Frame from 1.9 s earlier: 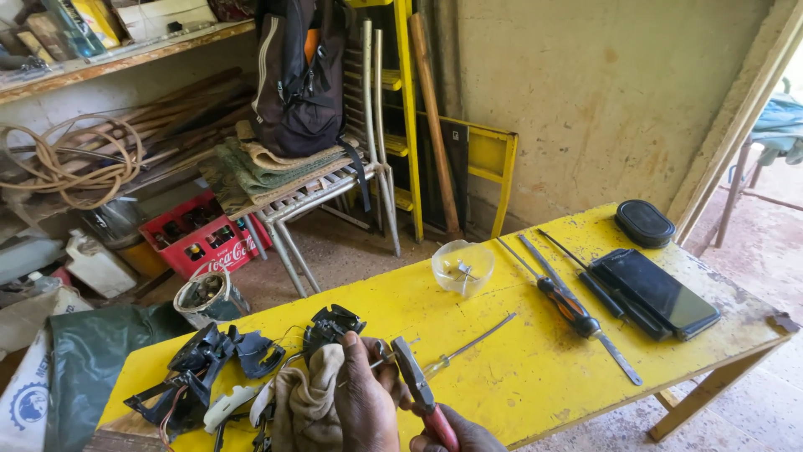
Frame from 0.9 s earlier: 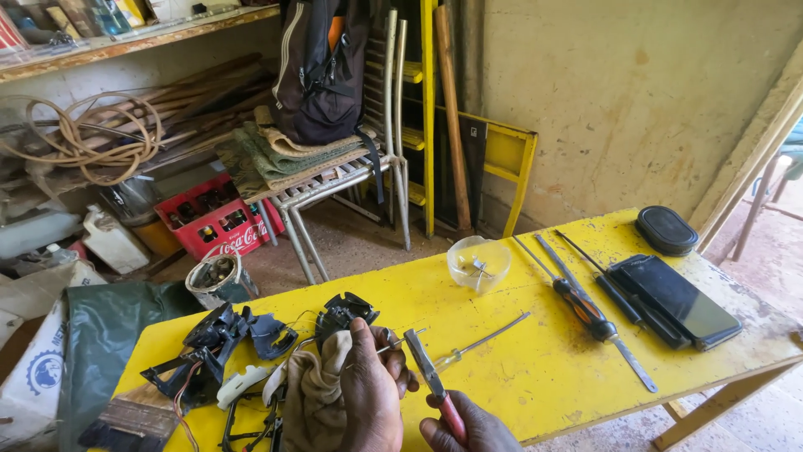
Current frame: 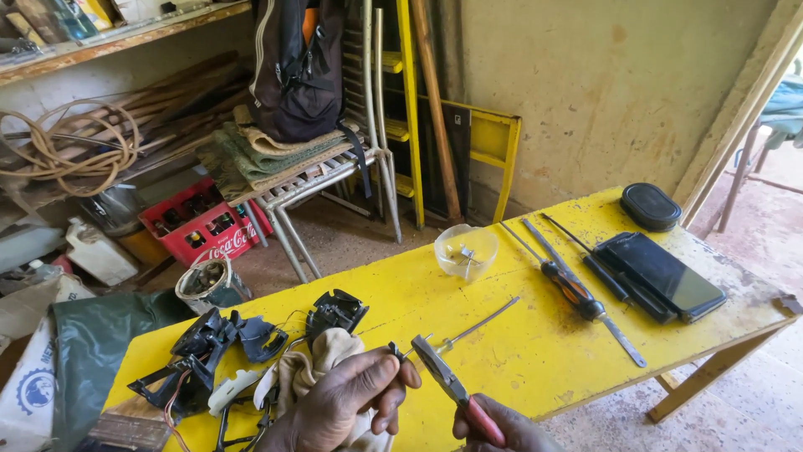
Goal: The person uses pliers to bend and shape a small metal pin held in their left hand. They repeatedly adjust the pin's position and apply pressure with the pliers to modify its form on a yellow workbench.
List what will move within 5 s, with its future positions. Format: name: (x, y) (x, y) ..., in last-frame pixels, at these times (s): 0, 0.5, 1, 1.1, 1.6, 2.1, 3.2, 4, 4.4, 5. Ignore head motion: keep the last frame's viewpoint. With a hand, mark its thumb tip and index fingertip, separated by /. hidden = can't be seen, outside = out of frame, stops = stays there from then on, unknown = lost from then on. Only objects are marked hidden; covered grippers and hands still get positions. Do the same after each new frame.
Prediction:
red-handled pliers: (460, 397) (461, 392) (461, 387) (462, 388) (467, 383) (464, 391) (464, 387) (450, 375) (431, 376) (407, 380)
thin metal pin: (406, 353) (407, 353) (408, 347) (410, 346) (407, 348) (409, 353) (409, 354) (409, 333) (392, 333) (426, 321)
left hand: (394, 360)/(414, 383) (395, 358)/(417, 377) (399, 353)/(418, 373) (402, 354)/(420, 369) (383, 326)/(418, 379) (399, 353)/(413, 356) (399, 343)/(413, 380) (392, 335)/(380, 336) (440, 376)/(462, 378) (445, 382)/(428, 401)

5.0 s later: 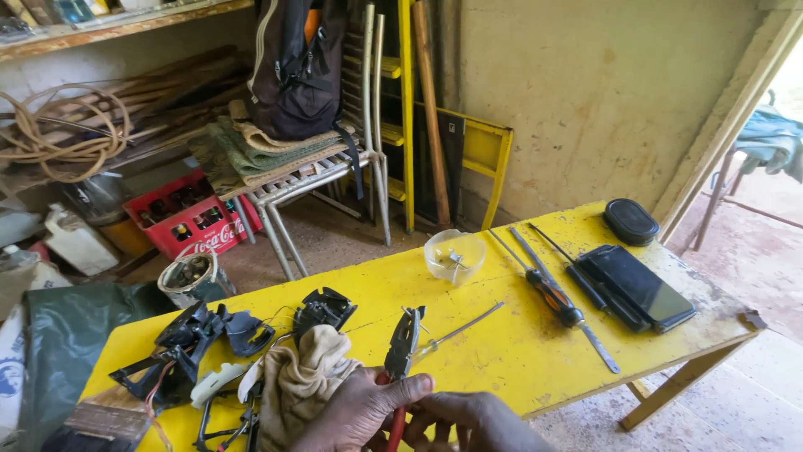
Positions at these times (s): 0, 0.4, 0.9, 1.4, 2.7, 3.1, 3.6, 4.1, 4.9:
red-handled pliers: (394, 377) (401, 378) (403, 387) (396, 378) (397, 362) (398, 367) (391, 360) (389, 362) (382, 355)
thin metal pin: (414, 320) (434, 339) (431, 350) (428, 351) hidden hidden hidden (424, 353) (417, 317)
black and orange screwdriver: (538, 281) (536, 280) (529, 284) (498, 298) (481, 282) (479, 289) (469, 284) (484, 277) (496, 326)
left hand: (431, 379)/(413, 397) (414, 389)/(393, 389) (410, 395)/(401, 389) (392, 397)/(394, 382) (392, 382)/(392, 363) (391, 387)/(393, 368) (382, 381)/(385, 365) (392, 379)/(391, 366) (394, 368)/(409, 359)
right hand: outside/(391, 434) (544, 300)/(561, 274) (535, 292)/(535, 304) (490, 315)/(478, 298) (465, 312)/(468, 269) (463, 322)/(467, 281) (449, 314)/(455, 283) (467, 294)/(480, 263) (610, 280)/(657, 257)

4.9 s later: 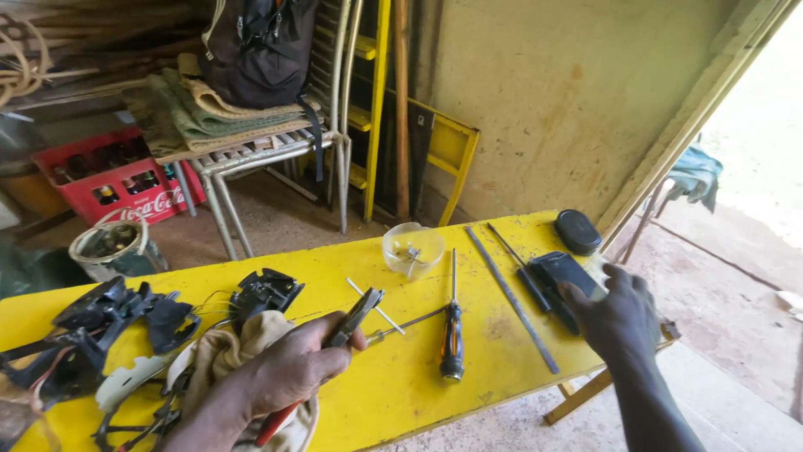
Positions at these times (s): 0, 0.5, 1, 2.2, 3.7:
thin metal pin: (375, 305) (375, 311) (373, 312) (380, 319) (377, 324)
small black smartphone: (568, 276) (570, 280) (501, 286) (498, 298) (498, 298)
left hand: (346, 357)/(363, 349) (349, 356)/(362, 352) (343, 363)/(358, 355) (351, 366)/(362, 360) (351, 371)/(362, 365)
right hand: (561, 283)/(604, 265) (551, 310)/(597, 274) (489, 311)/(523, 270) (577, 304)/(642, 289) (635, 292)/(624, 264)

